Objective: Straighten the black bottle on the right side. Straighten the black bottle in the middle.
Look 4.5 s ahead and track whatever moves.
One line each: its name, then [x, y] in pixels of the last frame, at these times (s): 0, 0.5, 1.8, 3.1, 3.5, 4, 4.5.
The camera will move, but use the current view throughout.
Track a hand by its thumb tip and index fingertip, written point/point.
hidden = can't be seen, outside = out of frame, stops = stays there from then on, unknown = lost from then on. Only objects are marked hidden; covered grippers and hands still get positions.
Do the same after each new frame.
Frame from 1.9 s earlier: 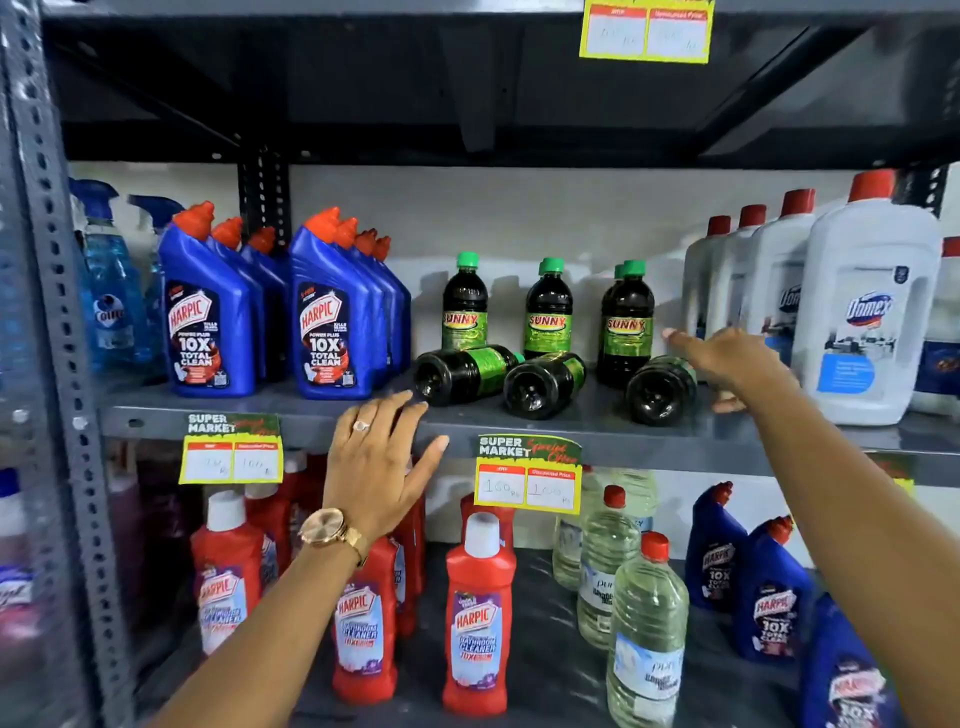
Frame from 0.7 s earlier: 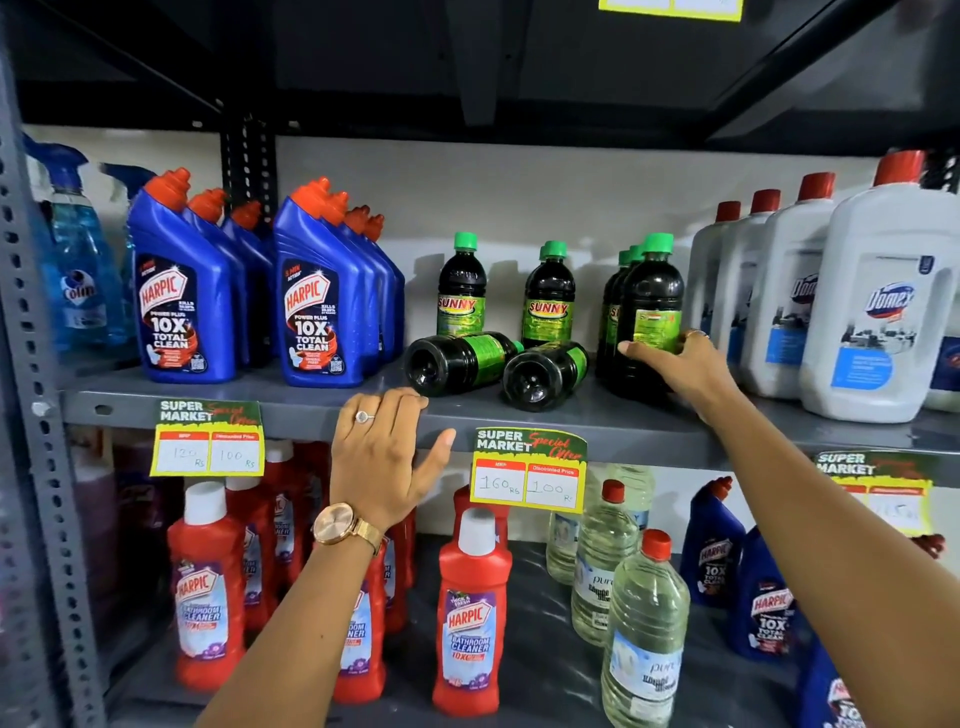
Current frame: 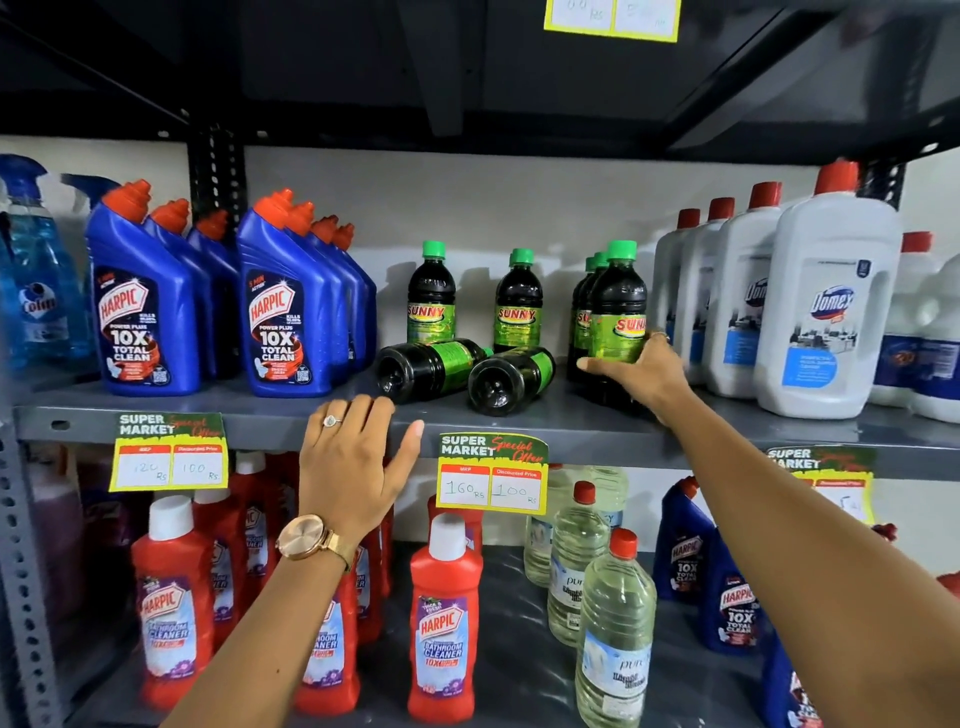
black Sunny bottle with green cap: [511, 378] [511, 378] [526, 353] [531, 321] stops
left hand: [411, 417]/[382, 422] [410, 418]/[382, 421] [383, 402]/[370, 420] [368, 391]/[349, 435] [367, 412]/[374, 431] [368, 416]/[378, 419] [371, 414]/[378, 417]
right hand: [576, 360]/[621, 344] [576, 375]/[620, 350] [492, 331]/[532, 366] [489, 376]/[529, 357] [497, 371]/[535, 351] [478, 367]/[549, 348] [488, 348]/[547, 346]

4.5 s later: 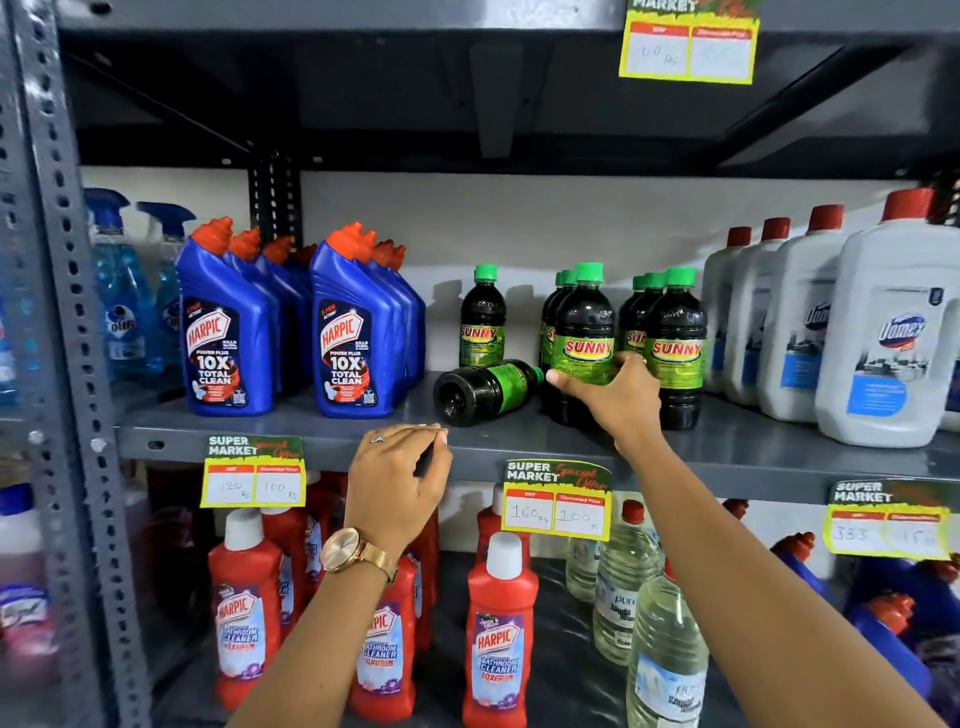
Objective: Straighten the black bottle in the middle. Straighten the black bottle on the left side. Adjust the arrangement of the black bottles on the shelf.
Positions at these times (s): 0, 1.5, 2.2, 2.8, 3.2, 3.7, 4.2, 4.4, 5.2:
black Sunny bottle with green cap: [486, 390] [490, 342] [487, 341] stops
left hand: [441, 440]/[444, 441] [430, 427]/[411, 436] [430, 427]/[412, 435] [429, 429]/[415, 434] [430, 421]/[410, 441] [493, 417]/[453, 362] [506, 417]/[470, 377] [507, 419]/[472, 381] [498, 416]/[474, 376]
right hand: [547, 374]/[602, 369] [446, 360]/[510, 345] [445, 388]/[490, 370] [439, 390]/[499, 355] [454, 396]/[501, 363] [551, 406]/[594, 396] [550, 422]/[586, 388] [554, 424]/[582, 385] [558, 423]/[585, 384]

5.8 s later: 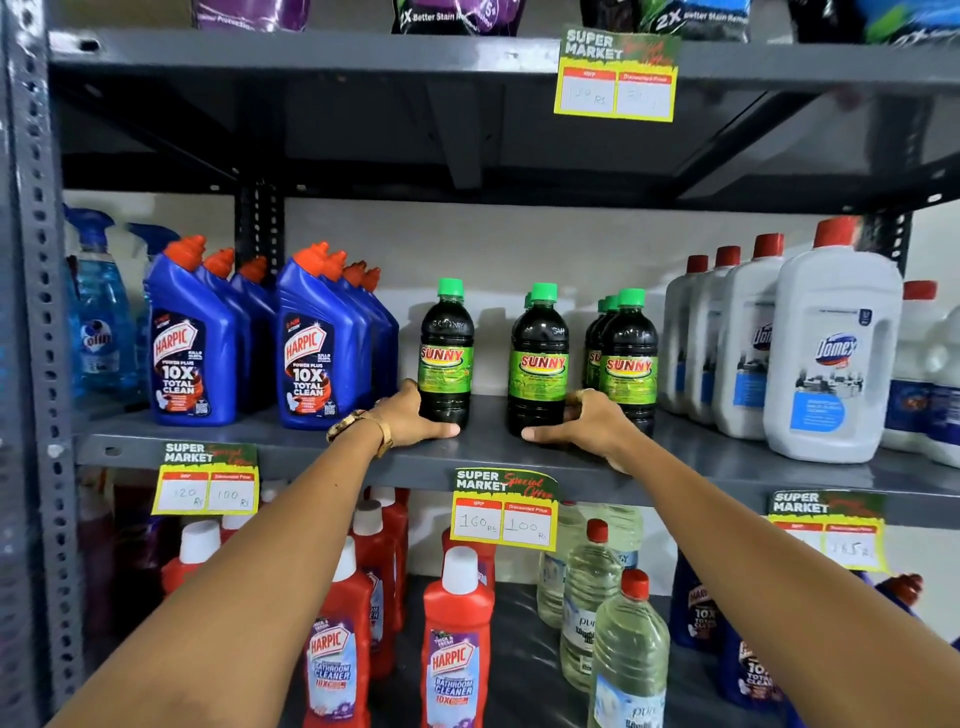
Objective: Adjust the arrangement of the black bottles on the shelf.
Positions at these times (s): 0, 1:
left hand: [461, 432]/[422, 388] [526, 425]/[532, 435]
right hand: [522, 434]/[544, 412] [596, 421]/[638, 396]

